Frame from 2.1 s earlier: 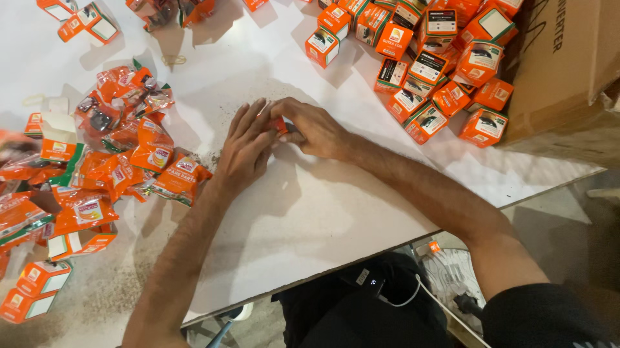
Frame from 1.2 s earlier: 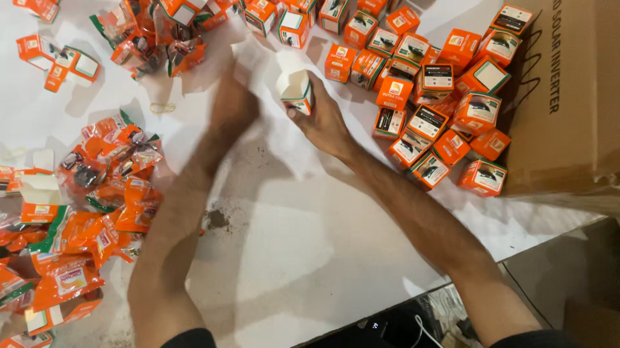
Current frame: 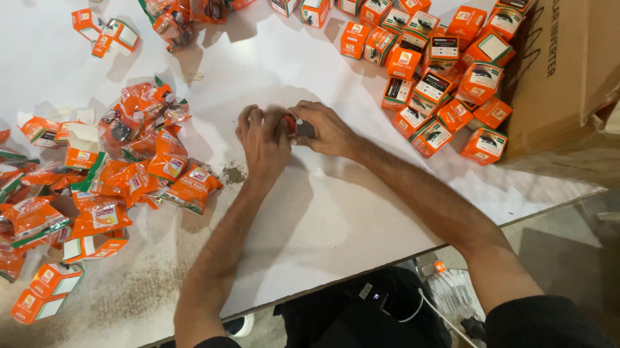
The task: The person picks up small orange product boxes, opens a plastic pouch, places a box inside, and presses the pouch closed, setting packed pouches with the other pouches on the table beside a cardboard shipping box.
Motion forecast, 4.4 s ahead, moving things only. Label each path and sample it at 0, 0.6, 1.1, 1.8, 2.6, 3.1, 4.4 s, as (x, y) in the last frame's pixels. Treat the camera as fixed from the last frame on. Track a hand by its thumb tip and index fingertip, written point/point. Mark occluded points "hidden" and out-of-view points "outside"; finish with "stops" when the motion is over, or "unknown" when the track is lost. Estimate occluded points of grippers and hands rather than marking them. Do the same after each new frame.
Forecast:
small orange product box: (299, 127) (278, 126) (292, 127) (283, 120) (342, 47) stops
small orange product box: (94, 247) (94, 247) (94, 247) (94, 247) (150, 192) (268, 157) (264, 148)
orange plastic parts pouch: (194, 187) (194, 187) (194, 187) (194, 187) (194, 187) (197, 179) (263, 147)
left hand: (285, 126)/(285, 116) (271, 130)/(277, 120) (277, 124)/(283, 109) (280, 150)/(286, 124) (173, 200)/(155, 193) (201, 187)/(199, 166) (266, 144)/(266, 139)
right hand: (290, 148)/(286, 113) (293, 140)/(283, 117) (291, 142)/(284, 119) (292, 135)/(289, 126) (265, 184)/(252, 135) (275, 170)/(267, 144) (294, 165)/(267, 142)

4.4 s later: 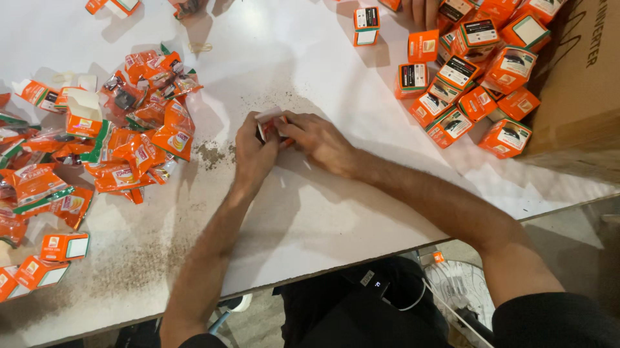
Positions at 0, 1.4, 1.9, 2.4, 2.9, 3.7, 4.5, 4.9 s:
small orange product box: (273, 129) (276, 131) (368, 35) stops
small orange product box: hidden hidden hidden outside outside outside outside (252, 30)
left hand: (274, 124)/(274, 119) (280, 153)/(282, 135) (210, 1)/outside unknown
right hand: (302, 147)/(276, 122) (286, 143)/(270, 109) (305, 100)/(300, 57) (307, 102)/(300, 66) (311, 99)/(299, 66) (310, 93)/(310, 50) (300, 92)/(311, 47) (300, 86)/(311, 46)

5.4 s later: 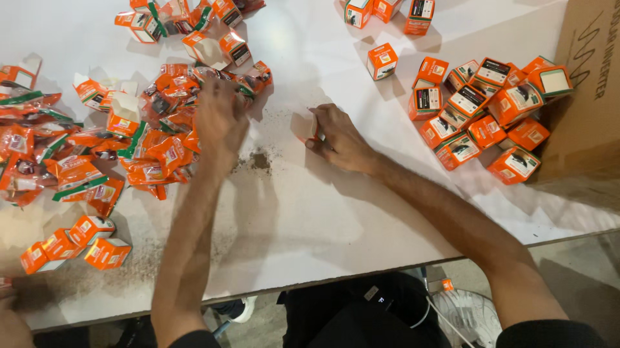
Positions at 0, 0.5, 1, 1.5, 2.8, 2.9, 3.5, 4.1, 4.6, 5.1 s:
small orange product box: (308, 128) (317, 136) (324, 143) (315, 140) (309, 150) (311, 151) (316, 146) (371, 75) (381, 69) (381, 69)
small orange product box: hidden (231, 121) (231, 121) (231, 121) (231, 121) (231, 121) (231, 121) (231, 121) (323, 126) (330, 134)
orange plastic parts pouch: (221, 81) (234, 84) (302, 135) (308, 136) (307, 147) hidden hidden hidden hidden hidden
orange plastic parts pouch: (256, 79) (256, 79) (256, 79) (256, 79) (256, 79) (256, 79) (256, 79) (256, 79) (263, 72) (312, 130)
left hand: (244, 106)/(244, 91) (243, 95)/(234, 86) (299, 151)/(296, 137) (314, 150)/(318, 140) (296, 138)/(301, 139) (303, 138)/(305, 137) (313, 152)/(312, 145) (234, 132)/(208, 112) (272, 76)/(261, 56) (308, 138)/(303, 134)
right hand: (311, 142)/(313, 108) (316, 154)/(318, 123) (315, 165)/(315, 133) (317, 163)/(318, 123) (322, 161)/(310, 143) (321, 161)/(313, 144) (317, 159)/(326, 133) (334, 127)/(337, 92) (319, 141)/(323, 106) (321, 154)/(322, 128)

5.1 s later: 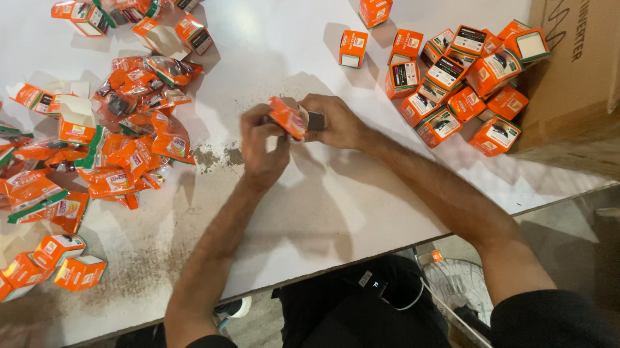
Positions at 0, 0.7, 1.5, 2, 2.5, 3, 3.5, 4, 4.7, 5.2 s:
small orange product box: (306, 120) (294, 125) (296, 124) (295, 122) (301, 126) (303, 93) (329, 25) stops
small orange product box: (194, 35) (194, 35) (194, 35) (194, 35) (194, 35) (194, 35) (302, 83) (271, 76) (301, 101) (304, 120)
orange plastic parts pouch: hidden hidden hidden hidden hidden hidden hidden (243, 71) (261, 113) (297, 114)
left hand: (284, 126)/(278, 123) (285, 115)/(275, 103) (289, 133)/(291, 114) (286, 132)/(285, 125) (292, 137)/(293, 128) (252, 106)/(246, 77) (281, 95)/(286, 70) (243, 89)/(242, 68) (269, 128)/(246, 108) (294, 118)/(291, 103)
right hand: (299, 142)/(297, 114) (298, 145)/(295, 107) (294, 140)/(300, 106) (295, 142)/(296, 103) (295, 143)/(297, 115) (304, 117)/(306, 87) (304, 103)/(318, 62) (291, 126)/(292, 74) (296, 131)/(308, 79) (301, 138)/(303, 102)

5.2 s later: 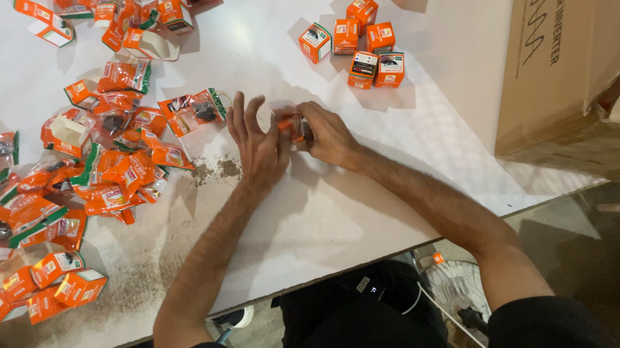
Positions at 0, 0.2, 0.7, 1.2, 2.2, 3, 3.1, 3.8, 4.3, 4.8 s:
small orange product box: (296, 130) (299, 130) (288, 125) (293, 127) (326, 58) (334, 53) stops
small orange product box: (174, 15) (174, 15) (174, 15) (174, 15) (174, 15) (277, 100) (279, 99) (279, 120) (283, 123) (284, 132)
orange plastic parts pouch: (193, 111) (193, 111) (193, 111) (193, 111) (193, 111) (205, 99) (203, 99) (248, 138) (272, 118) (278, 135)
left hand: (286, 129)/(282, 114) (287, 121)/(276, 109) (273, 126)/(283, 121) (284, 134)/(289, 116) (220, 63)/(205, 36) (218, 129)/(206, 87) (208, 119)/(194, 95) (235, 137)/(228, 130) (268, 131)/(265, 120) (268, 133)/(268, 117)
right hand: (294, 148)/(294, 113) (297, 146)/(292, 110) (293, 145)/(290, 116) (294, 147)/(303, 117) (317, 77)/(317, 39) (289, 120)/(286, 78) (288, 120)/(282, 83) (287, 144)/(281, 109) (285, 146)/(280, 113) (287, 150)/(280, 111)

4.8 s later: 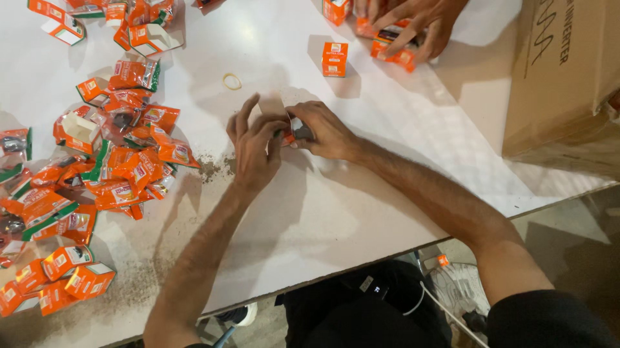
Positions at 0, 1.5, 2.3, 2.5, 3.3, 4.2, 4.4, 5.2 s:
small orange product box: (291, 130) (284, 132) (367, 26) (367, 26) hidden hidden hidden hidden
small orange product box: (153, 39) (153, 39) (162, 50) (164, 53) hidden hidden hidden hidden
orange plastic parts pouch: hidden hidden hidden hidden outside outside outside (227, 86)
left hand: (275, 132)/(275, 115) (281, 145)/(279, 137) (180, 3)/outside (181, 24)/(136, 3) outside outside outside (236, 68)/(209, 57)
right hand: (294, 148)/(287, 109) (291, 148)/(289, 119) (298, 116)/(295, 78) (300, 118)/(298, 83) (296, 126)/(294, 101) (298, 136)/(287, 105) (299, 136)/(286, 105) (291, 121)/(277, 94)

